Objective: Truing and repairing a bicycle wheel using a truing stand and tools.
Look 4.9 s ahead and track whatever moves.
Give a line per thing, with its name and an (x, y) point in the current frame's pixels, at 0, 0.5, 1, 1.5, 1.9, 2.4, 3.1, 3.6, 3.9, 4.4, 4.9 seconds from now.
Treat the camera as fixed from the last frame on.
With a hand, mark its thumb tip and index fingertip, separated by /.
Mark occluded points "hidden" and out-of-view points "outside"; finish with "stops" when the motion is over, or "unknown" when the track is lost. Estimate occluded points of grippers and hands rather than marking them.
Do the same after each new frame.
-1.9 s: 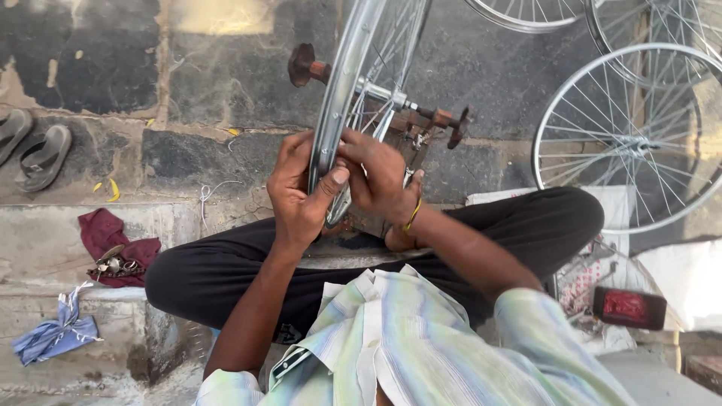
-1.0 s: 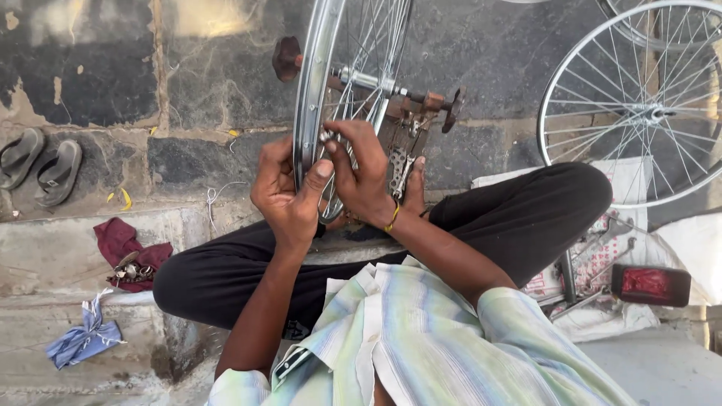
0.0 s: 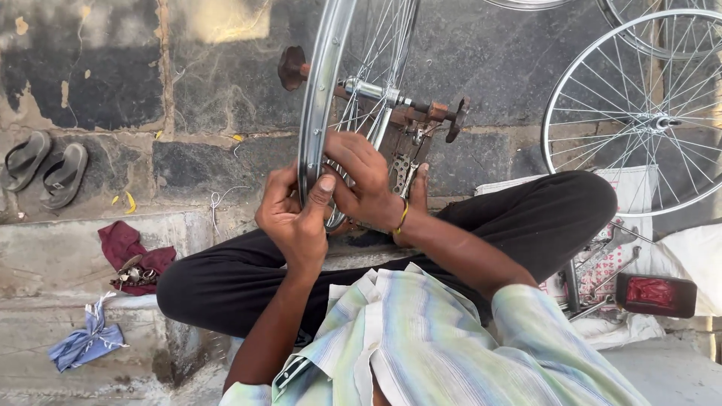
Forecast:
silver spoked bicycle wheel: (359, 89) (358, 102) (382, 100) (381, 99) (379, 98) (376, 98) (374, 99) (363, 96) (353, 88) (378, 90) (385, 96)
small round metal spoke wrench: (353, 144) (380, 137) (417, 203) (370, 227) (353, 231) (349, 232) (352, 243) (381, 195) (374, 185) (354, 158) (353, 154)
left hand: (328, 181)/(307, 160) (318, 180)/(302, 145) (344, 171)/(343, 171) (349, 169)/(344, 177) (347, 169)/(343, 175) (351, 167)/(347, 177) (348, 169)/(342, 176) (342, 195)/(340, 182) (339, 232)/(318, 200) (354, 177)/(331, 148) (356, 172)/(335, 151)
right hand: (321, 173)/(318, 151) (374, 156)/(380, 140) (413, 209)/(419, 206) (370, 238)/(374, 225) (341, 244)/(352, 225) (333, 233)/(350, 229) (335, 241)/(352, 239) (385, 206)/(389, 191) (350, 206)/(331, 185) (346, 162)/(351, 151) (356, 163)/(346, 132)

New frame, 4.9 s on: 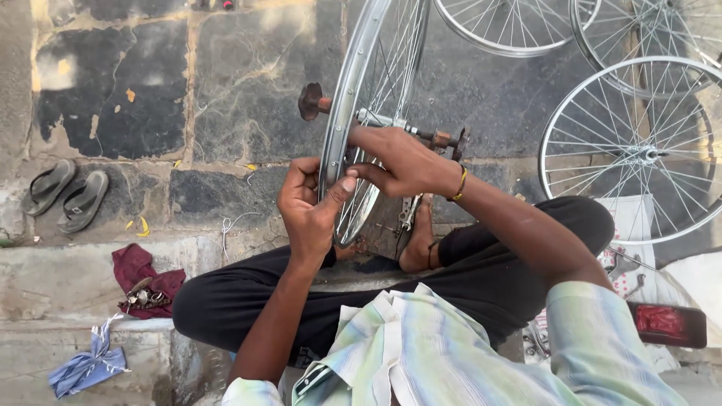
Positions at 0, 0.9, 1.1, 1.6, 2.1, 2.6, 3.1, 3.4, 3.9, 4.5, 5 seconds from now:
silver spoked bicycle wheel: (376, 117) (365, 112) (366, 114) (366, 121) (370, 112) (357, 116) stops
small round metal spoke wrench: (349, 168) (347, 162) (360, 166) (389, 175) (410, 181) hidden hidden hidden hidden hidden (384, 197)
left hand: (350, 182)/(332, 165) (341, 196)/(319, 168) (343, 194)/(324, 175) (347, 187)/(335, 160) (305, 221)/(316, 204) (324, 228)/(326, 224) (355, 237)/(343, 227) (353, 238)/(347, 234) (307, 185)/(277, 161) (353, 241)/(341, 228) (337, 244)/(319, 228)
right hand: (351, 177)/(342, 149) (354, 174)/(356, 148) (352, 188)/(336, 148) (347, 185)/(349, 163) (404, 182)/(412, 182) (380, 187)/(402, 203) (379, 187)/(398, 204) (379, 188)/(398, 205) (380, 188)/(400, 206) (379, 187)/(399, 205) (380, 206)/(387, 199)

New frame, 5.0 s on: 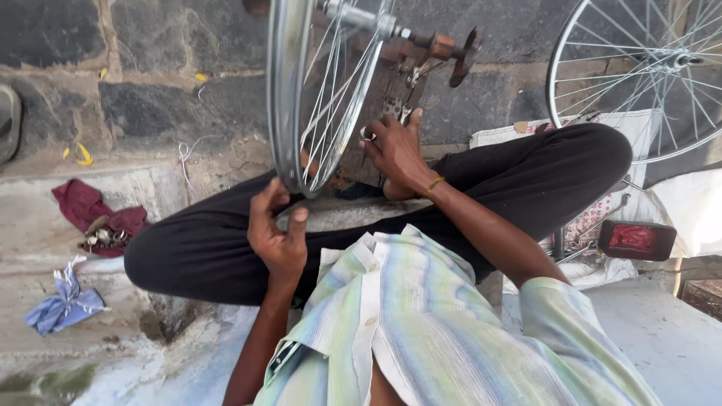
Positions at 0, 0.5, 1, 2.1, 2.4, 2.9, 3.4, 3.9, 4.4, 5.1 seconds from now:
silver spoked bicycle wheel: (334, 28) (344, 56) (358, 66) (347, 41) (351, 29) (346, 38) (344, 40) (329, 67) (334, 52) (330, 46)
small round metal spoke wrench: (368, 133) hidden hidden (366, 146) (367, 128) (368, 131) (366, 131) (366, 138) (365, 133) (328, 184)
left hand: (312, 203)/(289, 183) (313, 164)/(281, 128) (319, 158)/(294, 121) (248, 164)/(270, 160) (297, 177)/(306, 175) (342, 187)/(324, 176) (337, 187)/(328, 181) (280, 168)/(230, 136) (324, 173)/(294, 152) (323, 205)/(296, 180)
right hand: (362, 145)/(371, 135) (315, 154)/(291, 114) (310, 150)/(315, 128) (369, 150)/(370, 140) (368, 138)/(370, 129) (368, 141)/(370, 133) (366, 141)/(369, 133) (366, 143)/(369, 136) (365, 143)/(367, 135) (333, 195)/(331, 172)

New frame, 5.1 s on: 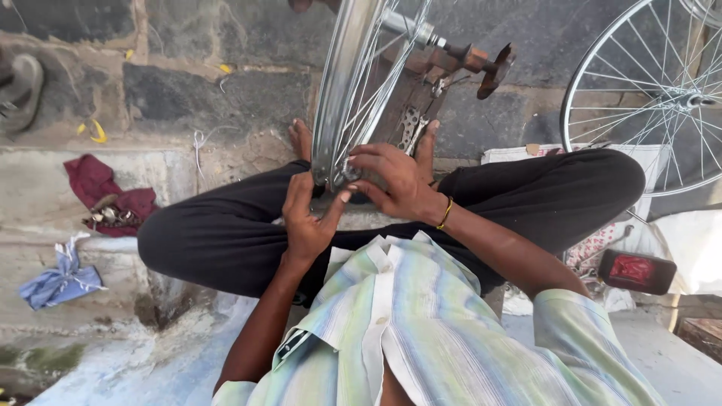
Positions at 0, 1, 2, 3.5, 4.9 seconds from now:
silver spoked bicycle wheel: (372, 29) (397, 32) (405, 0) (374, 17) (400, 65)
small round metal spoke wrench: (351, 170) hidden (411, 28) (387, 115) hidden
left hand: (344, 191)/(321, 163) (353, 111)/(322, 57) (337, 85)/(317, 19) (342, 178)/(331, 168) (377, 121)/(349, 72)
right hand: (354, 182)/(355, 159) (347, 87)/(359, 49) (401, 57)/(410, 30) (384, 128)/(388, 119) (357, 121)/(369, 97)

